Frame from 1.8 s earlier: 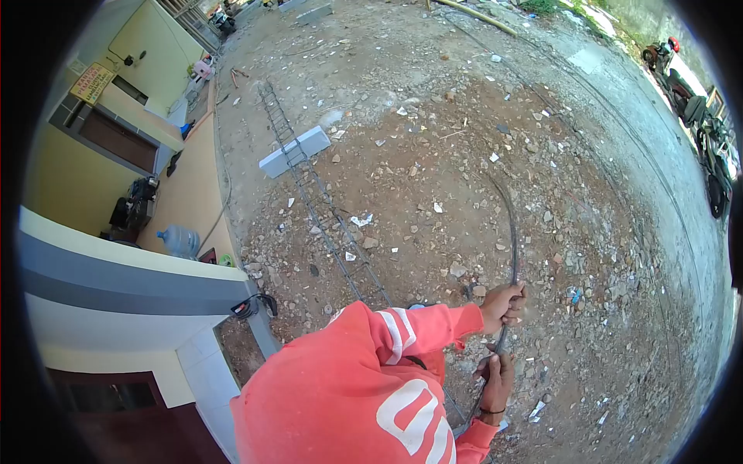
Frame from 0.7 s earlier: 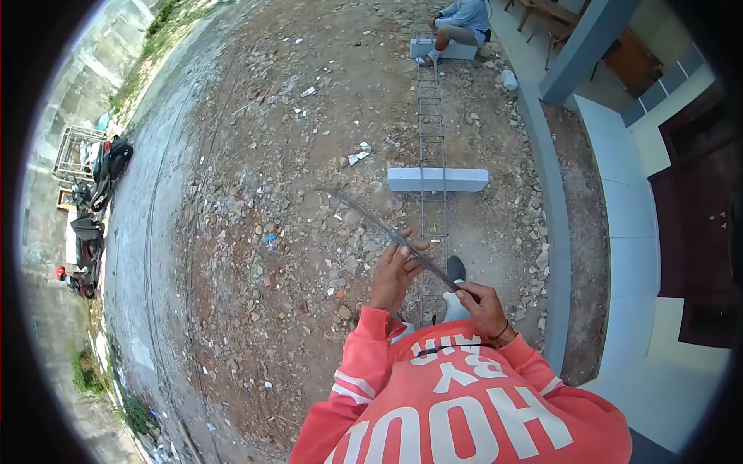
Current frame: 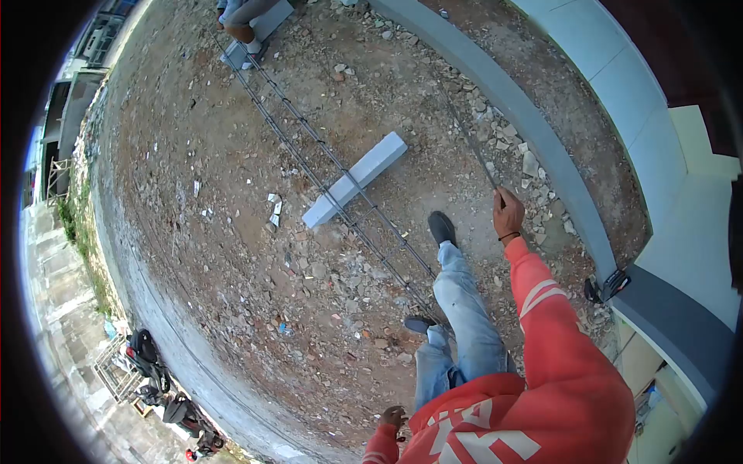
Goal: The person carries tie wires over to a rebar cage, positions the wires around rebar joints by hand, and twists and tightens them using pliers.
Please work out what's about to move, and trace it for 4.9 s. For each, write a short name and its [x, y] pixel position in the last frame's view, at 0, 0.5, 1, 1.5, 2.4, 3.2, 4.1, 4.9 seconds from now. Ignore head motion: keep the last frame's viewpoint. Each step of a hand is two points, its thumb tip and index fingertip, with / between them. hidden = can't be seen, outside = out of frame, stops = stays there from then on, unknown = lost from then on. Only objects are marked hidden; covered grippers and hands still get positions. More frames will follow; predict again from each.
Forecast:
first bundle of thin tie wires: [482, 160] [454, 205] stops
left hand: [399, 409]/[399, 405] [342, 346]/[343, 341] [318, 254]/[318, 242] [474, 414]/[478, 408] [498, 429]/[498, 424] outside outside outside
right hand: [497, 191]/[497, 188] [474, 255]/[476, 252] [408, 407]/[406, 406] [346, 402]/[343, 397] outside outside outside [535, 456]/[534, 458]

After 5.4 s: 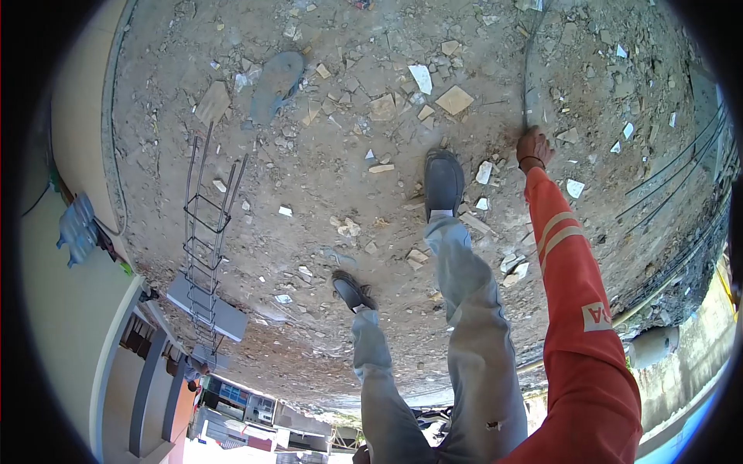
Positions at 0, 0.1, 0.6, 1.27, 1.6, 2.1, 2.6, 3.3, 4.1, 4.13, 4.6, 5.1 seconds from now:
second bundle of thin tie wires: [526, 122] [526, 120] [556, 233] outside outside outside [283, 438] [233, 414] [234, 407] [235, 408] [241, 411] [242, 409]
left hand: [380, 441]/[373, 432] [385, 442]/[380, 435] [431, 452]/[430, 447] outside outside [313, 463]/[306, 461] [309, 437]/[308, 435] [276, 428]/[278, 427] [260, 431]/[262, 430] [259, 431]/[261, 429] [254, 432]/[256, 430] [247, 424]/[249, 424]
right hand: [525, 136]/[531, 130] [527, 136]/[529, 131] [551, 254]/[547, 264] outside outside outside [255, 443]/[256, 439] [240, 426]/[238, 422] [247, 426]/[248, 424] [248, 427]/[249, 425] [255, 437]/[258, 438] [248, 427]/[250, 429]

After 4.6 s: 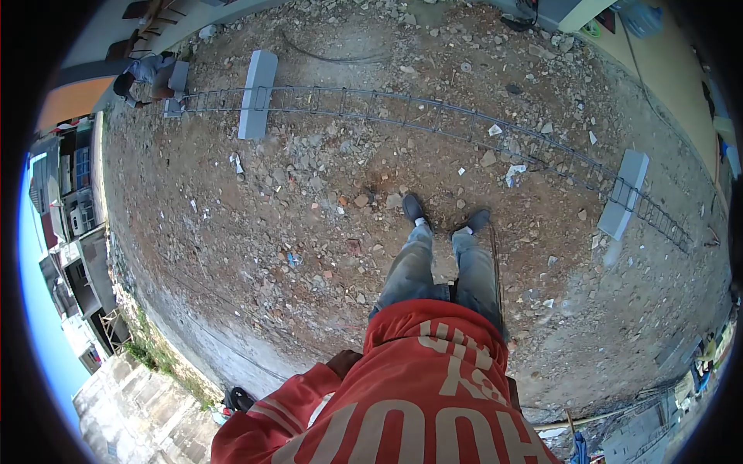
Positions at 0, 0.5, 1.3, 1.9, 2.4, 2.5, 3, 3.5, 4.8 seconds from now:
second bundle of thin tie wires: [498, 290] [472, 280] [442, 183] [451, 164] [455, 176] [455, 175] [455, 167] [453, 166] hidden
left hand: [365, 369]/[367, 365] [366, 326]/[353, 326] [435, 167]/[427, 171] [441, 165]/[440, 170] [451, 176]/[451, 178] [451, 176]/[451, 178] [452, 169]/[449, 172] [450, 170]/[448, 171] [473, 172]/[477, 171]
right hand: [496, 388]/[496, 394] [463, 348]/[466, 359] [495, 197]/[494, 196] [499, 181]/[500, 182] [466, 180]/[465, 179] [466, 180]/[465, 179] [468, 181]/[467, 180] [486, 192]/[483, 187] [494, 207]/[496, 206]

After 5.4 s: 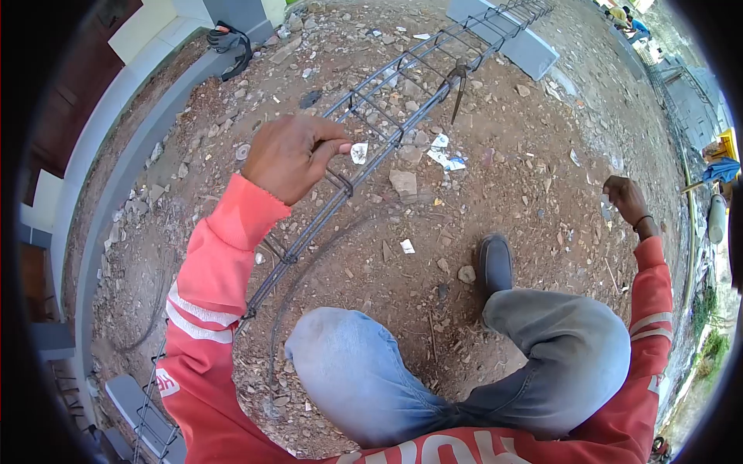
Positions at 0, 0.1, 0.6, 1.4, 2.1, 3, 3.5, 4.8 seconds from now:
single thin tie wire: [476, 165] [487, 172] [429, 139] [483, 91] [494, 60] [487, 131] [479, 121] [483, 126]
dark metal pliers: [456, 84] [456, 84] [456, 84] [456, 84] [505, 47] [498, 147] [508, 140] [508, 140]
left hand: [339, 142]/[337, 142] [383, 158]/[381, 158] [411, 131]/[400, 134] [397, 63]/[367, 60] [410, 63]/[400, 76] [479, 118]/[471, 116] [478, 107]/[475, 108] [480, 116]/[482, 100]
right hand: [610, 193]/[611, 195] [592, 196]/[592, 194] [448, 146]/[440, 149] [483, 91]/[479, 91] [496, 62]/[491, 63] [498, 130]/[498, 148] [479, 131]/[469, 135] [484, 132]/[474, 136]

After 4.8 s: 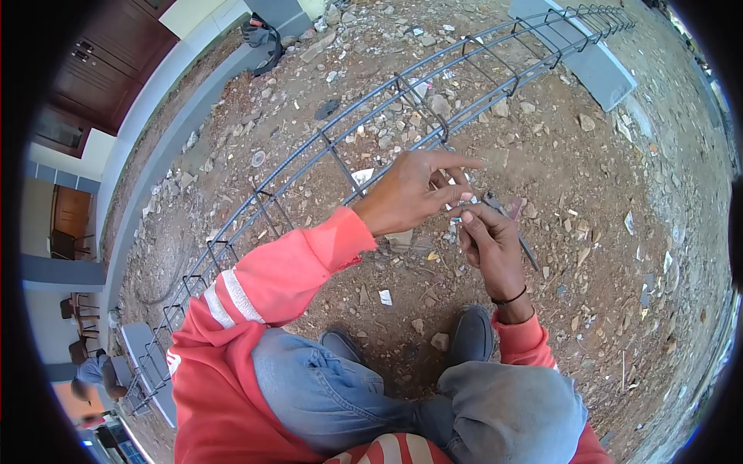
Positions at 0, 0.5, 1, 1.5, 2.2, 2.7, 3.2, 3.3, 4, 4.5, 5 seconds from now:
single thin tie wire: [467, 205] [464, 209] [465, 210] [471, 210] [463, 187] [457, 184] [464, 187] [461, 187] [357, 213] [357, 194] [357, 173]
left hand: [462, 192]/[477, 163] [464, 201]/[472, 169] [466, 202]/[470, 181] [468, 202]/[479, 174] [462, 161]/[470, 164] [452, 156]/[458, 128] [465, 175]/[469, 151] [462, 172]/[466, 144] [327, 196]/[323, 190] [345, 188]/[345, 183] [348, 192]/[349, 184]
right hand: [465, 215]/[451, 217] [462, 217]/[446, 215] [463, 214]/[448, 227] [471, 208]/[455, 222] [467, 190]/[447, 209] [464, 199]/[447, 205] [468, 196]/[458, 199] [466, 194]/[454, 196] [387, 230]/[386, 232] [366, 201]/[368, 212] [370, 159]/[362, 156]

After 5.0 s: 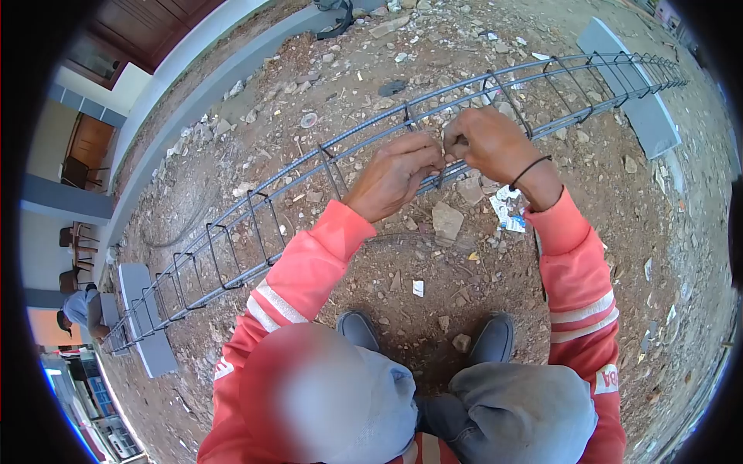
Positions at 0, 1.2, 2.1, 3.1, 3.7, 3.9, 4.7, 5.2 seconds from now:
single thin tie wire: [445, 155] [445, 182] [439, 177] [439, 181] [449, 192] [444, 199] [446, 184] [445, 188]
left hand: [433, 171]/[438, 164] [428, 175]/[438, 173] [428, 176]/[438, 174] [431, 174]/[438, 168] [436, 202]/[441, 190] [435, 199]/[438, 186] [447, 183]/[432, 171] [439, 147]/[437, 153]
right hand: [459, 145]/[451, 141] [486, 221]/[483, 203] [543, 293]/[553, 301] [446, 192]/[450, 182] [453, 202]/[453, 197] [451, 217]/[453, 216] [456, 194]/[460, 185] [462, 186]/[452, 198]

